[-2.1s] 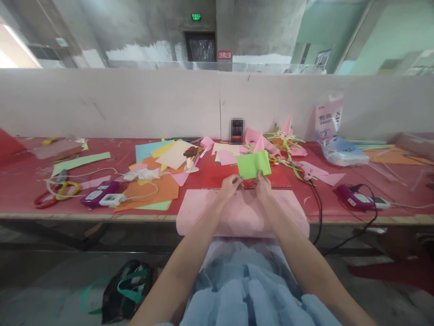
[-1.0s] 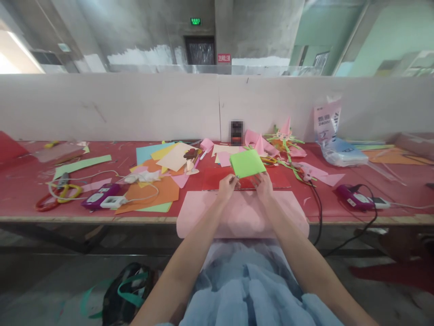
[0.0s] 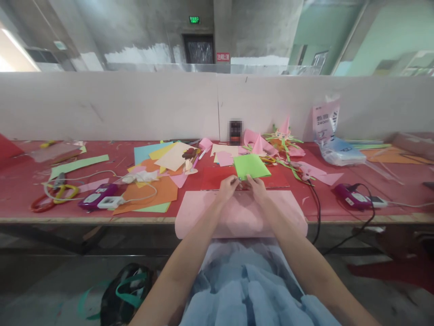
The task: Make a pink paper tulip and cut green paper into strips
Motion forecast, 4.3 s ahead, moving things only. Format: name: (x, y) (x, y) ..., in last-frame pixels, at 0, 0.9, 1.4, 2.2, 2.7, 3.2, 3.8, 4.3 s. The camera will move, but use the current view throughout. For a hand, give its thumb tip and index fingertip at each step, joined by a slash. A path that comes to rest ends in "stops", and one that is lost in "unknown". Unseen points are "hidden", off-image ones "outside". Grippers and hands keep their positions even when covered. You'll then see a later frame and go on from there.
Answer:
right hand: (224, 177)/(222, 180) (233, 173)/(233, 175) (233, 172)/(233, 175) (236, 171)/(234, 173) (245, 172)/(241, 171) unknown

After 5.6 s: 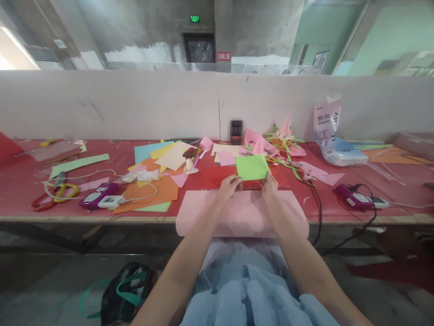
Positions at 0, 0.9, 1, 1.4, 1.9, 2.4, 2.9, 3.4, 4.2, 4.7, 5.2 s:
bright green paper sheet: (252, 168) (243, 173) (242, 172) (244, 172) (244, 171) (244, 172) (247, 176) (246, 175) (249, 179) (248, 177) (251, 183)
left hand: (218, 180)/(217, 185) (205, 183)/(203, 187) (205, 184)/(203, 188) (206, 182)/(203, 187) (204, 183)/(202, 188) (205, 184)/(202, 189) (208, 185)/(204, 191) (207, 185)/(204, 190) (208, 189)/(205, 193) (208, 187)/(204, 192) (210, 191)/(206, 195)

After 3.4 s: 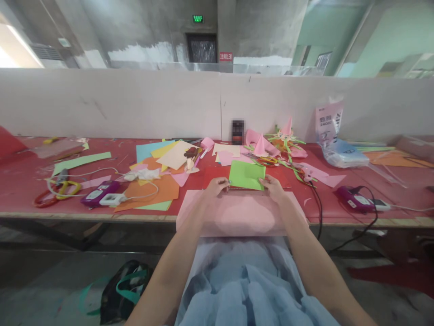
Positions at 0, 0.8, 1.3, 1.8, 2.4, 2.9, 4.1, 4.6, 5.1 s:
bright green paper sheet: (247, 176) (250, 180) (249, 178) (252, 184) (251, 181) (250, 182) (250, 180) (246, 185) (248, 182)
right hand: (236, 183)/(235, 177) (237, 184)/(235, 174) (237, 182)/(236, 177) (237, 185)/(236, 176) (241, 178)/(241, 179) (243, 176)/(241, 179) (238, 180)/(238, 184) (232, 185)/(230, 183) (231, 185)/(231, 184)

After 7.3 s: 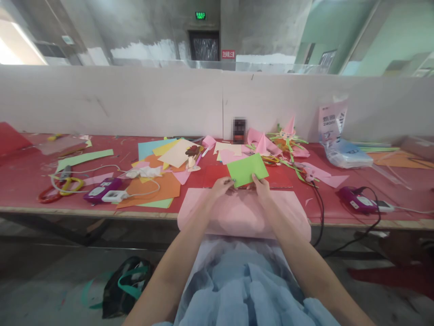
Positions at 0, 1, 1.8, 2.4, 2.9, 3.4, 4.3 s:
bright green paper sheet: (248, 170) (248, 170) (249, 170) (247, 170) (246, 171) (245, 170) (236, 177)
left hand: (213, 182)/(212, 186) (215, 184)/(212, 189) (215, 185)/(213, 188) (216, 187)/(212, 194) (216, 187)/(211, 193) (216, 187)/(213, 191) (217, 191)/(217, 193)
right hand: (230, 175)/(228, 182) (223, 178)/(223, 181) (222, 179)/(223, 181) (226, 176)/(222, 180) (245, 171)/(236, 177) (223, 178)/(222, 185) (220, 192)/(209, 178)

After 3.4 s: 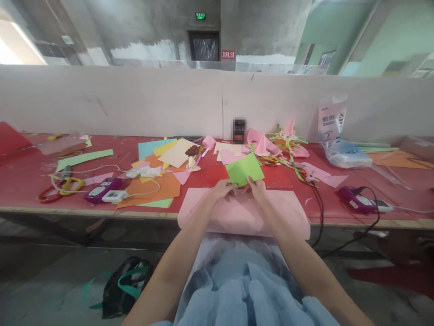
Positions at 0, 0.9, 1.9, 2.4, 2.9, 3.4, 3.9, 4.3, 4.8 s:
bright green paper sheet: (245, 170) (236, 178) (240, 179) (242, 176) (237, 176) (239, 177) stops
right hand: (223, 178)/(222, 185) (220, 192)/(209, 178) (225, 187)/(218, 172) (229, 188)/(223, 169) (221, 190)/(211, 176) (224, 188)/(216, 174) (221, 189)/(211, 177) (219, 188)/(211, 177) (225, 187)/(220, 177)

